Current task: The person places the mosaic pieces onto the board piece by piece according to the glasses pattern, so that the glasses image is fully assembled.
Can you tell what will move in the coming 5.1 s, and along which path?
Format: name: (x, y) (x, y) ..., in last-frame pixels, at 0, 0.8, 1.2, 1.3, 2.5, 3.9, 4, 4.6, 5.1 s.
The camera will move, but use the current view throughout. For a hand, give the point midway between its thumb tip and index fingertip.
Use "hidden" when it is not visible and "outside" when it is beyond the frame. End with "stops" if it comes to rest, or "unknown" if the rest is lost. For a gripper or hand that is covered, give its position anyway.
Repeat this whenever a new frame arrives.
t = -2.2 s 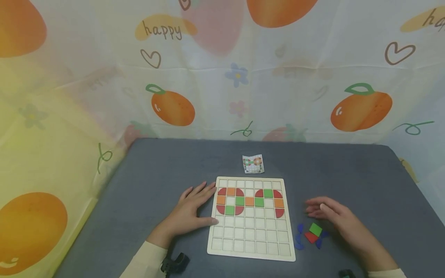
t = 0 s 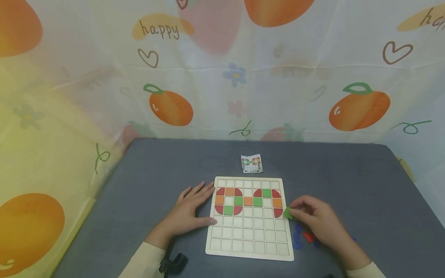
green square tile: (288, 213) (269, 212) stops
red quarter-circle tile: (308, 237) (308, 237) (308, 237) (308, 237) (308, 237) (306, 231) (306, 231) (307, 230) (309, 216)
right hand: (284, 209) (265, 209) (264, 206) (264, 204) (295, 193) (298, 230) (298, 231) (298, 230) (298, 214)

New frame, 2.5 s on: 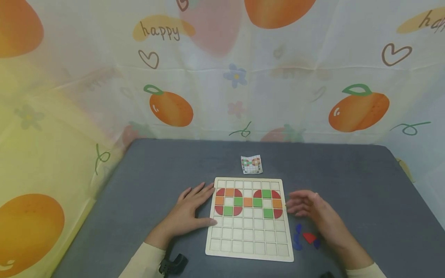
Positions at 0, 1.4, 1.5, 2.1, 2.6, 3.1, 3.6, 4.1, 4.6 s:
red quarter-circle tile: (309, 238) (306, 232) (306, 232) (307, 231) (309, 217) (291, 215) (270, 209) (257, 211) (256, 212)
right hand: (295, 194) (298, 231) (298, 232) (298, 231) (297, 214) (285, 212) (267, 208) (255, 208) (253, 210)

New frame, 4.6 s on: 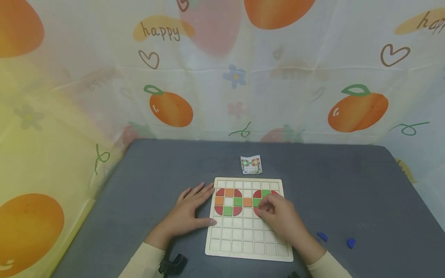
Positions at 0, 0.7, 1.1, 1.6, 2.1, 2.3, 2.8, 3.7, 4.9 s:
blue semicircle tile: (298, 229) (298, 229) (298, 229) (298, 229) (298, 229) (298, 229) (297, 228) (296, 225) (228, 226)
right hand: (253, 210) (252, 204) (265, 192) (291, 195) (306, 202) (296, 214) (293, 227) (291, 223) (224, 223)

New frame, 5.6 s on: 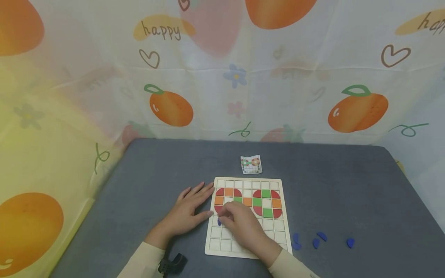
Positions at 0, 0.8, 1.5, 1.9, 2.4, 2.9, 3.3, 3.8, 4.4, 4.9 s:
right hand: (214, 217) (213, 223) (211, 224) (210, 225) (213, 224) (212, 225) (212, 223) (208, 227) (210, 222) (212, 220)

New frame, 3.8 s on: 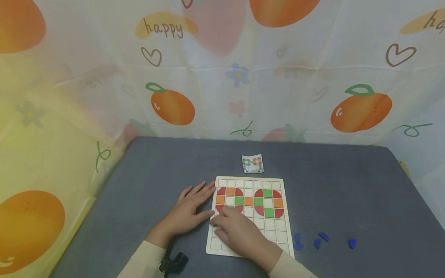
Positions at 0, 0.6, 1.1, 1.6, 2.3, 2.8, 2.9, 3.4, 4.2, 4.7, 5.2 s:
blue semicircle tile: (297, 238) (297, 238) (297, 238) (297, 238) (297, 238) (297, 238) (297, 238) (297, 238) (298, 235) (297, 231) (298, 224)
right hand: (209, 226) (211, 221) (214, 219) (214, 220) (220, 213) (267, 198) (277, 199) (291, 217) (293, 232) (293, 231) (291, 224)

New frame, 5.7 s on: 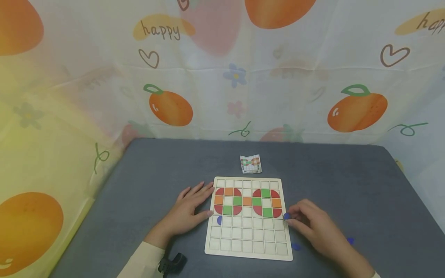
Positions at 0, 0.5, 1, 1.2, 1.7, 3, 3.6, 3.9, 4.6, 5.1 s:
blue semicircle tile: (286, 216) (244, 230) (222, 232) (217, 233) (214, 231) (218, 230) stops
right hand: (281, 218) (239, 230) (218, 232) (214, 234) (211, 231) (211, 232) (212, 233) (217, 227) (264, 213) (287, 216)

